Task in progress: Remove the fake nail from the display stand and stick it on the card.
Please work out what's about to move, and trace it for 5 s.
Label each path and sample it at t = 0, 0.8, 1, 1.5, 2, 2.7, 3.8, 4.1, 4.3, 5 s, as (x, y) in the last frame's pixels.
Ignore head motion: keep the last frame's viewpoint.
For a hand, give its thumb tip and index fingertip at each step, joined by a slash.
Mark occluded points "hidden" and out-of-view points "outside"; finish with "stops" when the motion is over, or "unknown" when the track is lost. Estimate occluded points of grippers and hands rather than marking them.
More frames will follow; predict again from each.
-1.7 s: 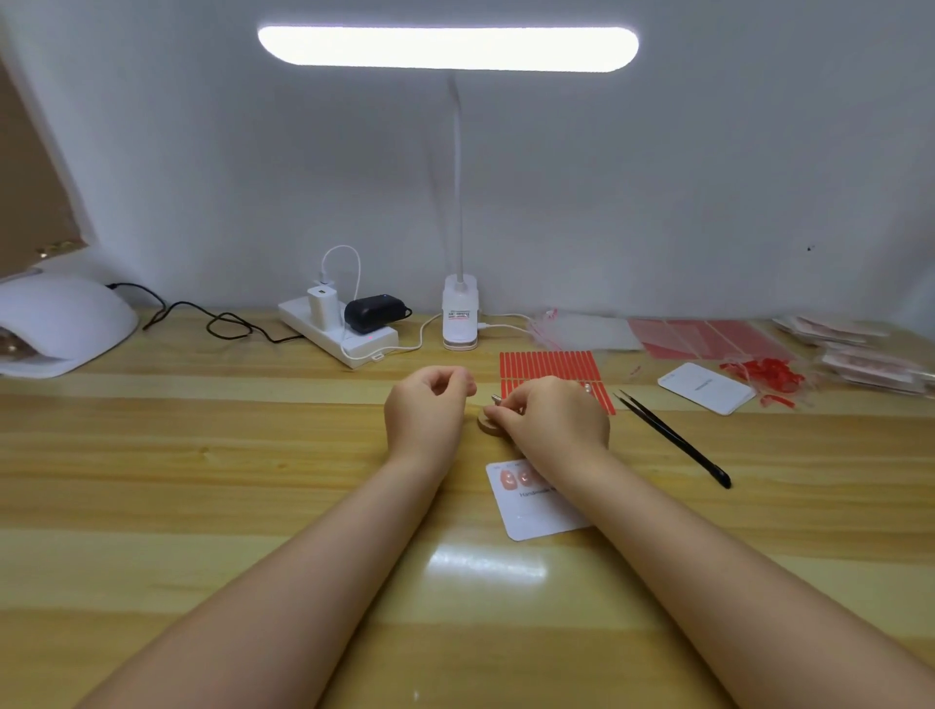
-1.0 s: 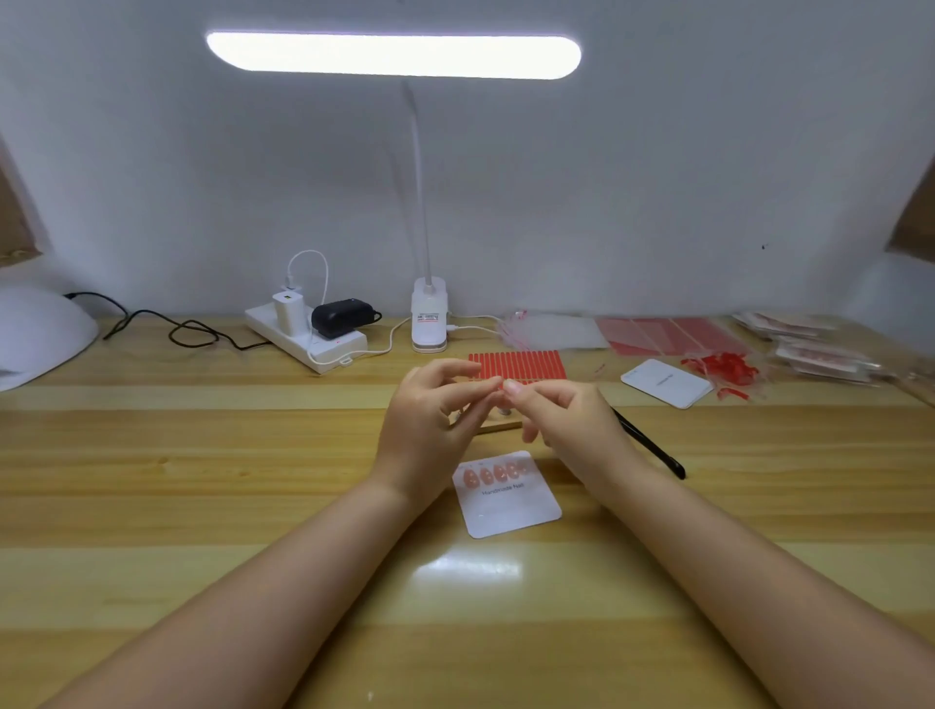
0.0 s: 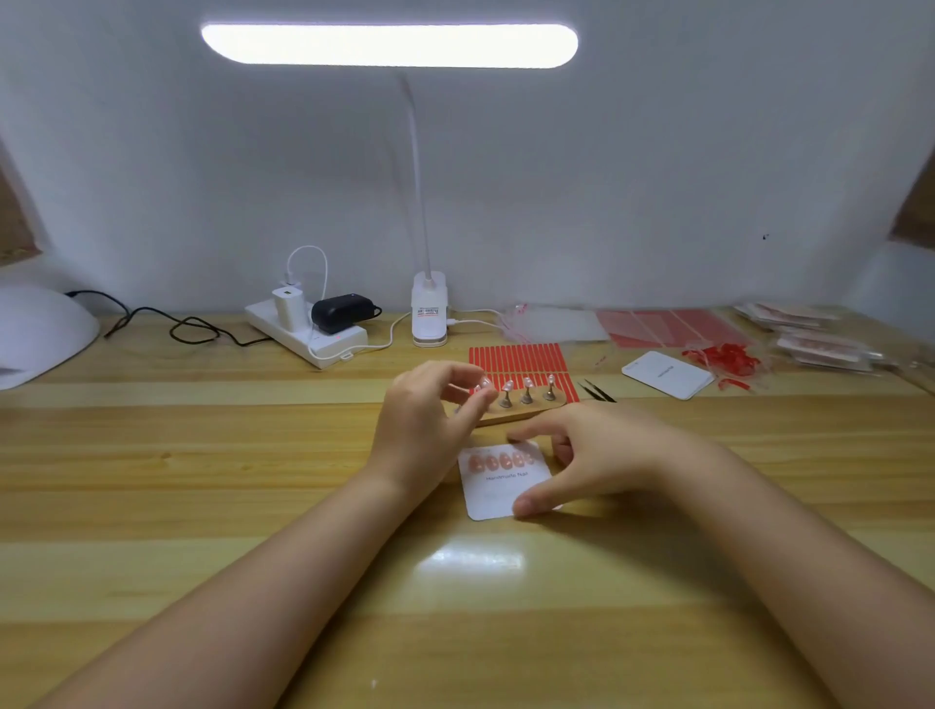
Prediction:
white nail card: (504, 481) (518, 465) (521, 452) (543, 378) (573, 327) (568, 322) (571, 330) (569, 324) (565, 325) (559, 330)
large pink fake nail: (486, 383) (488, 407) (490, 394) (463, 323) (506, 325) (535, 343) (539, 349) (536, 344) (534, 345) hidden
left hand: (496, 390)/(484, 370) (493, 415)/(487, 401) (494, 401)/(485, 386) (468, 332)/(463, 308) (501, 337)/(501, 314) (530, 344)/(518, 343) (516, 347)/(529, 328) (504, 330)/(522, 336) (533, 340)/(523, 332) (526, 350)/(523, 345)
right hand: (509, 509)/(496, 426) (515, 496)/(527, 437) (513, 495)/(534, 424) (532, 383)/(533, 355) (563, 324)/(574, 297) (554, 320)/(559, 291) (557, 328)/(564, 297) (554, 322)/(567, 291) (548, 322)/(564, 290) (540, 322)/(559, 297)

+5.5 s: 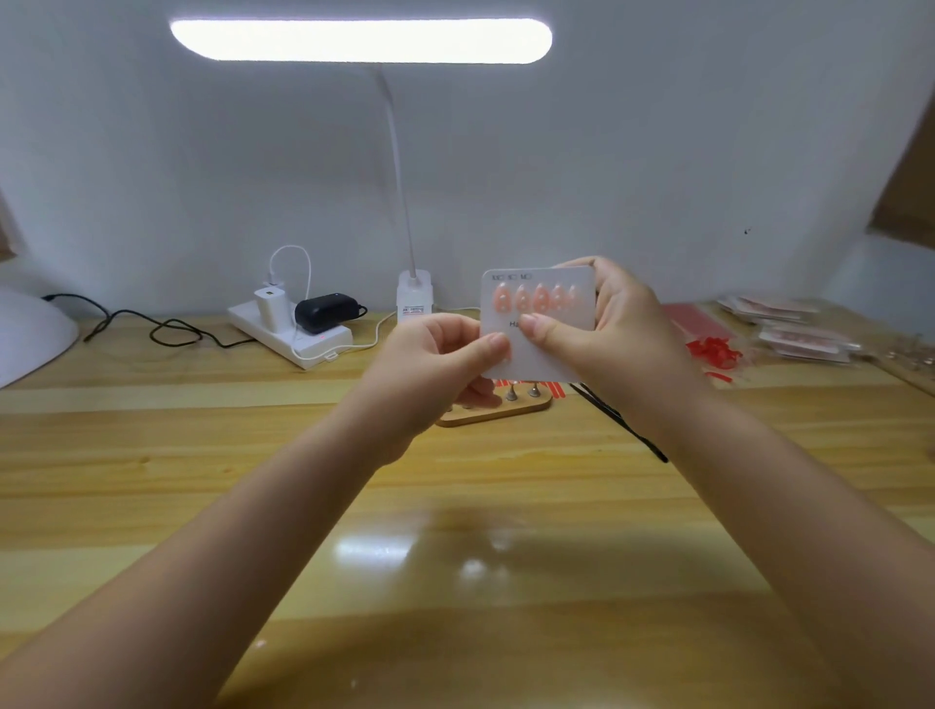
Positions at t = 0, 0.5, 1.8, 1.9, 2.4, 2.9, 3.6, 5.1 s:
white nail card: (538, 325) (536, 331) (530, 353) (524, 372) (485, 479) (490, 489) stops
wooden display stand base: (494, 409) (494, 409) (494, 409) (494, 409) (494, 409) (473, 419) (472, 428) (479, 429)
large pink fake nail: hidden (503, 360) (501, 377) (494, 396) (464, 501) stops
pink fake nail: (465, 386) (465, 386) (465, 386) (465, 386) (465, 386) (456, 397) (499, 409) (487, 399)
metal nail holder peg: (444, 400) (444, 400) (444, 400) (444, 400) (444, 400) (459, 407) (478, 416) hidden
metal nail holder peg: (465, 400) (465, 400) (465, 400) (465, 400) (465, 400) (455, 410) (499, 418) (491, 408)
left hand: (503, 342)/(505, 357) (510, 337)/(510, 358) (489, 346)/(493, 380) (459, 331)/(472, 360) (441, 392)/(432, 363) (475, 416)/(455, 369) (491, 437)/(469, 400) (479, 393)/(480, 399)
right hand: (517, 314)/(539, 285) (520, 324)/(533, 296) (517, 353)/(525, 328) (507, 372)/(524, 342) (467, 470)/(496, 440) (492, 405)/(510, 426) (501, 416)/(495, 418) (502, 408)/(493, 412)

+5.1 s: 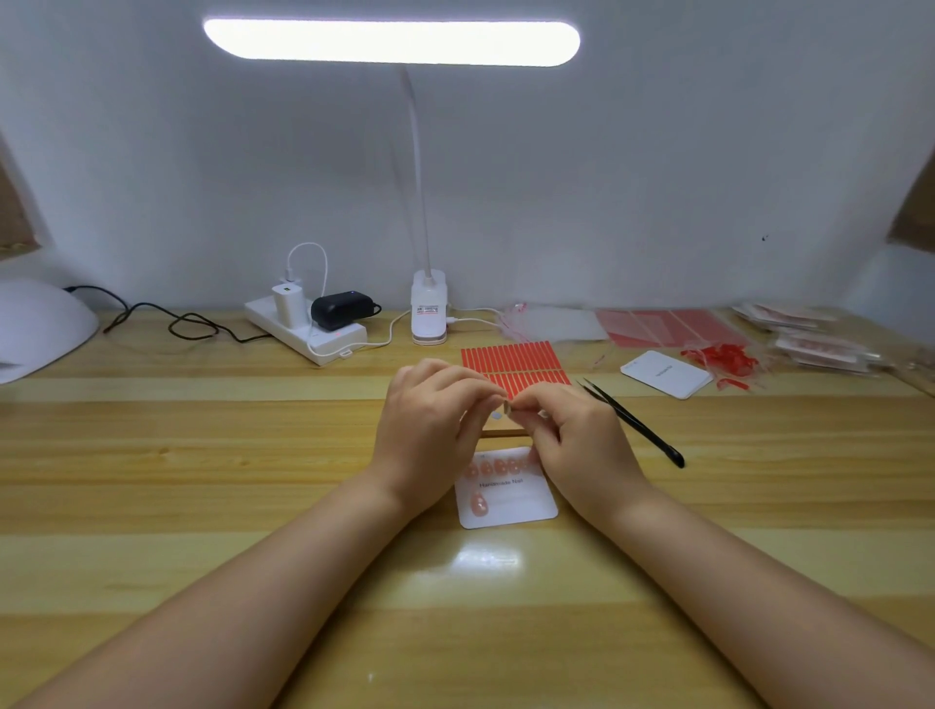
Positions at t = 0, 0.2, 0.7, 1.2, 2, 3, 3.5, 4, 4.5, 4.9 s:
white nail card: (505, 488) (505, 488) (505, 488) (505, 488) (505, 488) (505, 487) (502, 494) (496, 460) (513, 376) (544, 338)
large pink fake nail: (478, 503) (478, 503) (478, 503) (478, 503) (478, 503) (479, 503) (477, 517) (470, 490) (481, 397) hidden
pink fake nail: (505, 399) (496, 392) hidden hidden (504, 394) (477, 401) (476, 388) (476, 374) (459, 322) (513, 340)
left hand: (497, 393)/(497, 399) (489, 386)/(489, 392) (448, 377)/(455, 389) (466, 389)/(473, 405) (510, 397)/(502, 385) (486, 394)/(470, 387) (482, 403)/(466, 403) (484, 369)/(471, 359) (446, 321)/(459, 311) (506, 345)/(510, 323)
right hand: (518, 408)/(509, 412) (511, 409)/(504, 411) (510, 408)/(507, 409) (499, 407)/(495, 409) (509, 391)/(498, 407) (521, 526)/(518, 439) (520, 525)/(508, 435) (501, 482)/(504, 446) (523, 379)/(511, 358) (552, 340)/(535, 317)

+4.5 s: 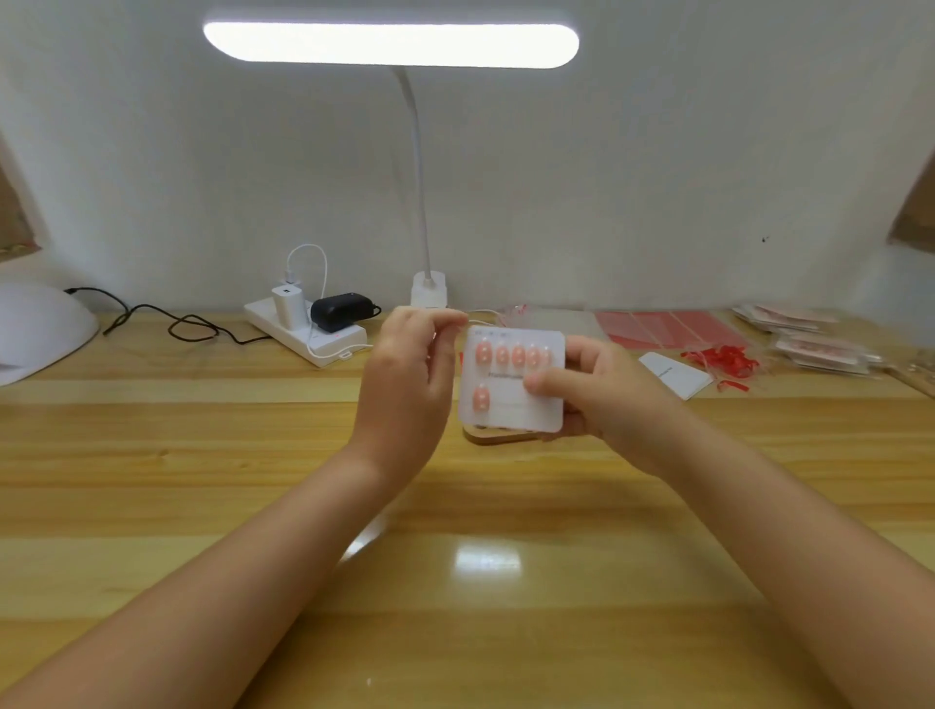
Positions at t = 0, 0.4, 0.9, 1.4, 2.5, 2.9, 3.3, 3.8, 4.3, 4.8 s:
white nail card: (513, 379) (543, 340) (544, 336) (544, 338) (531, 365) (534, 372) (531, 377) (531, 382) (534, 388) (535, 454)
large pink fake nail: (481, 399) hidden hidden hidden (503, 388) (509, 399) (508, 402) (507, 407) (506, 412) (508, 475)
pink fake nail: (459, 325) (512, 343) (524, 352) (529, 359) (525, 389) (524, 399) (523, 403) (521, 407) (520, 412) (524, 474)
left hand: (446, 323)/(458, 314) (505, 347)/(509, 326) (515, 354)/(516, 341) (520, 359)/(522, 354) (523, 385)/(529, 388) (519, 378)/(527, 397) (518, 396)/(529, 398) (520, 401)/(528, 398) (513, 376)/(486, 346) (538, 503)/(528, 410)
right hand: (523, 382)/(511, 360) (552, 342)/(535, 320) (550, 340)/(537, 312) (550, 341)/(537, 315) (541, 365)/(524, 340) (543, 372)/(526, 351) (541, 376)/(521, 356) (541, 382)/(521, 362) (542, 390)/(526, 373) (536, 407)/(548, 409)

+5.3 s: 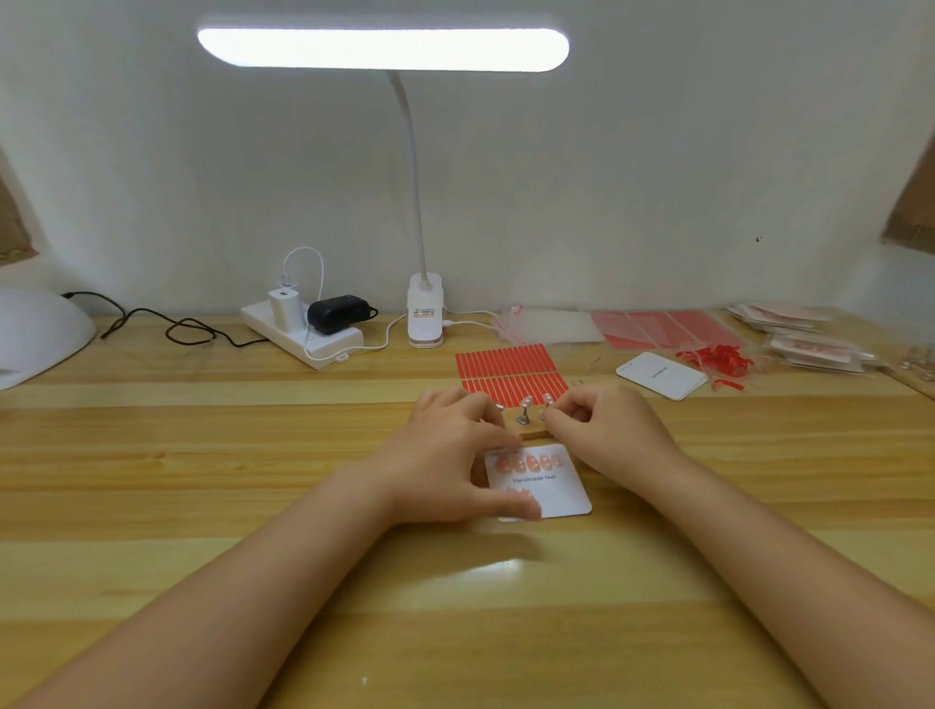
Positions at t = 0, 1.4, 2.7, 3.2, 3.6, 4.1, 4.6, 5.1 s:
pink fake nail: (526, 401) (546, 379) (505, 403) (501, 414) (500, 408) (507, 406) (494, 396) (493, 395)
metal nail holder peg: (523, 415) (546, 387) (512, 408) (504, 420) (505, 414) stops
left hand: (541, 510)/(534, 437) (488, 385)/(487, 373) (492, 397)/(498, 400) (498, 399)/(498, 410) (497, 390)/(487, 421) (513, 413)/(505, 401) (480, 378)/(490, 393) (480, 381)/(495, 394)
right hand: (541, 409)/(547, 429) (539, 391)/(537, 398) (517, 415)/(509, 412) (500, 430)/(505, 428) (505, 417)/(498, 414) (515, 412)/(506, 415) stops

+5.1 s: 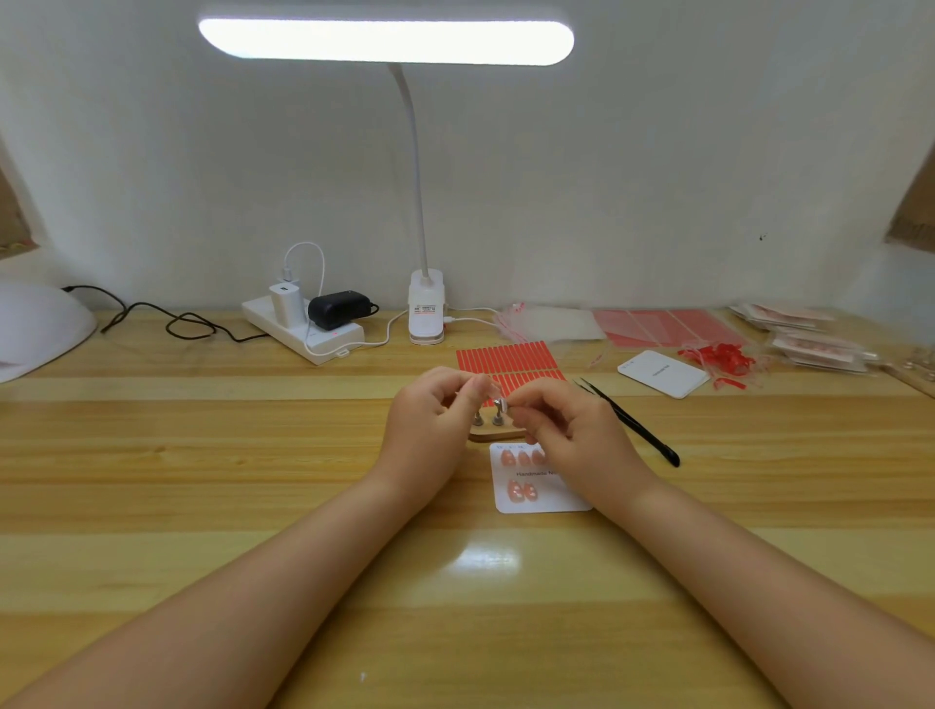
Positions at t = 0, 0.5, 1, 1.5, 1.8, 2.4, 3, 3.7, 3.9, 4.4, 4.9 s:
pink fake nail: (494, 392) (490, 393) (492, 386) (496, 383) (485, 382) (486, 375) (491, 380) (514, 379) stops
metal nail holder peg: (503, 405) (503, 405) (506, 399) (512, 394) (519, 383) (534, 375) (528, 405) (524, 415) stops
left hand: (481, 377)/(496, 391) (478, 374)/(501, 394) (479, 373)/(498, 386) (483, 372)/(503, 385) (475, 374)/(496, 383) (478, 367)/(496, 375) (484, 371)/(502, 380) (508, 376)/(523, 373) (511, 384)/(523, 378) (513, 390)/(523, 376) (509, 378)/(524, 377)
right hand: (516, 410)/(500, 414) (516, 406)/(500, 406) (513, 409)/(503, 407) (513, 407)/(505, 403) (515, 394)/(510, 391) (531, 387)/(527, 386) (523, 400)/(524, 415) (508, 386)/(509, 398) (512, 391)/(512, 403) (516, 398)/(515, 416) (515, 394)/(515, 414)

